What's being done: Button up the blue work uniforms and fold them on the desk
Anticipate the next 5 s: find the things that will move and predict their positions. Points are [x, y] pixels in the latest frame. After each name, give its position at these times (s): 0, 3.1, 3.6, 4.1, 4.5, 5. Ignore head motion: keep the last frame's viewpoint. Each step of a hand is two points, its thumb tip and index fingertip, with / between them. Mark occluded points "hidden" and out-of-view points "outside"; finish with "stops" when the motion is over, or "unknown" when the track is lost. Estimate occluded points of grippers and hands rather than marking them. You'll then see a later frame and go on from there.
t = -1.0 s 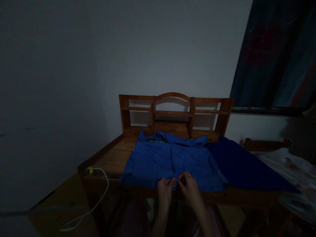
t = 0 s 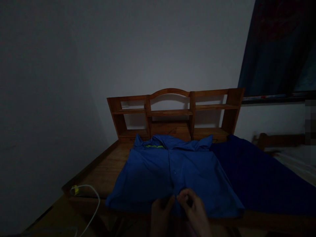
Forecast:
blue work shirt with neon stripe: [173, 174] [159, 178] [166, 175] [167, 178] [167, 180] [166, 178]
left hand: [174, 196]/[174, 196] [143, 191]/[146, 182] [160, 142]/[157, 134] [161, 144]/[155, 138] [160, 146]/[157, 141] [160, 144]/[159, 136]
right hand: [180, 194]/[179, 200] [204, 174]/[202, 163] [174, 142]/[175, 144] [178, 141]/[182, 141] [180, 142]/[181, 140] [175, 144]/[173, 141]

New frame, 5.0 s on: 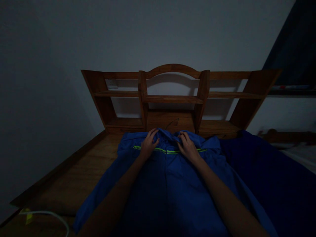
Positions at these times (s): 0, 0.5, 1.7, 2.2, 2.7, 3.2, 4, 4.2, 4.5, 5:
left hand: [159, 139]/[158, 130] [159, 140]/[162, 130] [148, 140]/[148, 131] [151, 139]/[152, 130] [151, 137]/[151, 131] [150, 139]/[152, 133] [151, 139]/[152, 134] stops
right hand: [179, 142]/[177, 138] [182, 144]/[178, 140] [190, 139]/[189, 136] [188, 137]/[190, 134] [187, 138]/[185, 139] [192, 137]/[192, 141] [188, 135]/[186, 137] [187, 137]/[184, 138] [187, 137]/[186, 139] [188, 135]/[187, 138]

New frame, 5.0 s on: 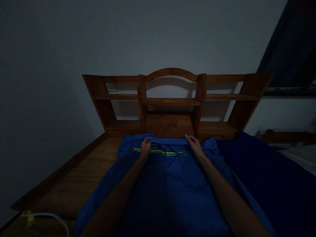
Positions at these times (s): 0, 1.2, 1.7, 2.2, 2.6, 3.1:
blue work shirt with neon stripe: [166, 188] [166, 186] [166, 186] [167, 186] [167, 184] [166, 178]
left hand: [151, 142]/[153, 138] [157, 141]/[148, 130] [155, 143]/[158, 141] [154, 144]/[158, 142] [142, 135]/[145, 132] [125, 140]/[126, 137]
right hand: [187, 136]/[186, 139] [184, 139]/[194, 127] [180, 146]/[177, 144] [181, 146]/[177, 145] [199, 137]/[195, 130] [215, 137]/[211, 135]

